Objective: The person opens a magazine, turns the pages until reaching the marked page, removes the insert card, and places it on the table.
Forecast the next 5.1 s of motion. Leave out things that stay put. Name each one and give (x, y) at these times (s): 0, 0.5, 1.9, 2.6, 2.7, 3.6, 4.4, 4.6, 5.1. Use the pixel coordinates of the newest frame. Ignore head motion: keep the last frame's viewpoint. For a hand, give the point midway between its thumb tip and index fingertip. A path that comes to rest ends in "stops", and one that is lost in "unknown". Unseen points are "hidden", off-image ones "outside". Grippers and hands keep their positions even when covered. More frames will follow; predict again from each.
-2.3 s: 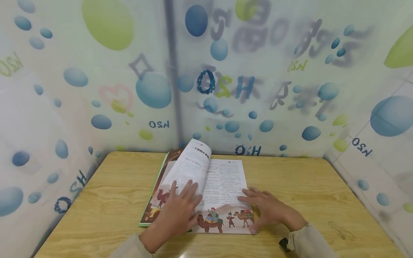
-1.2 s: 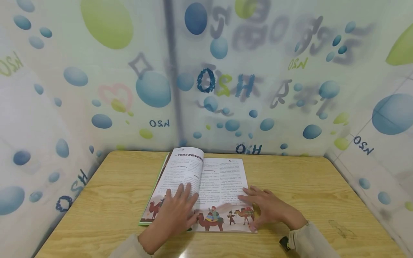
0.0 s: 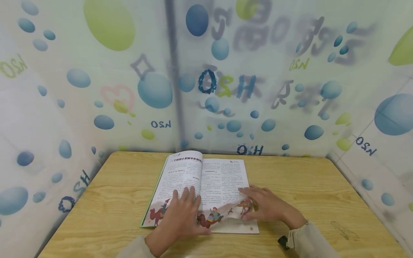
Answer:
left hand: (201, 214) (199, 212) (207, 201) (200, 208) (199, 209) (197, 205) (193, 205) (194, 205) (199, 207)
right hand: (237, 203) (237, 199) (239, 201) (241, 212) stops

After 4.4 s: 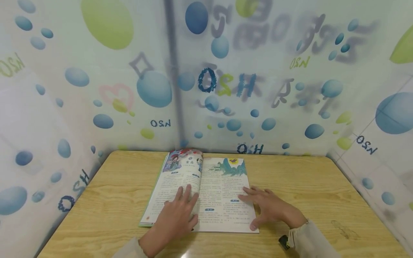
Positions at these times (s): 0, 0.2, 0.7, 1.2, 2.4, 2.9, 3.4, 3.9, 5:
left hand: (193, 204) (193, 204) (198, 207) (203, 212) (203, 212) (206, 200) (204, 205) (200, 209) (195, 208)
right hand: (240, 211) (241, 211) (241, 210) (241, 211) (237, 193) (243, 183) (241, 209) unknown

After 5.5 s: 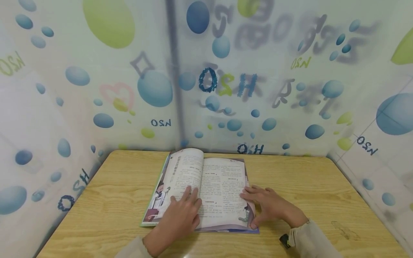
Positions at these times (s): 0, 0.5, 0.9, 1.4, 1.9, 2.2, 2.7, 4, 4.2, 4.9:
left hand: (195, 207) (196, 208) (203, 214) (202, 213) (214, 210) (215, 215) (204, 215) (196, 210) stops

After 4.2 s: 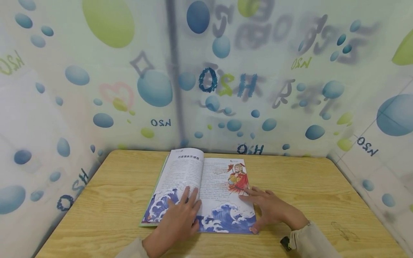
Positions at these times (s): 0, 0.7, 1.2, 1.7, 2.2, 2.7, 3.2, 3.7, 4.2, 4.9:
left hand: (195, 212) (196, 212) (200, 214) (200, 217) (199, 211) (209, 205) (206, 209) (201, 213) (199, 212) (197, 209)
right hand: (241, 212) (241, 212) (240, 211) (237, 205) (241, 193) (246, 186) (238, 203) stops

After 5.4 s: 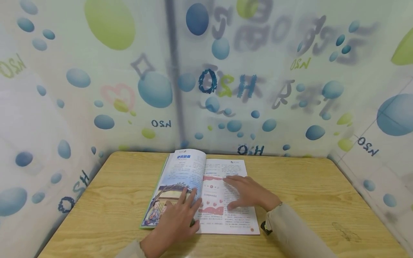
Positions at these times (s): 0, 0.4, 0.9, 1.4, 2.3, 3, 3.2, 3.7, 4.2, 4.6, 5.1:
pink and white insert card: (212, 196) (212, 196) (215, 193) (216, 193) (217, 201) (219, 201) (221, 196) (239, 186) (262, 184) (277, 185) (281, 192)
right hand: (221, 193) (214, 193) (213, 193) (211, 192) (216, 192) (218, 184) (221, 180) (242, 169) (266, 167) (280, 169) (282, 175)

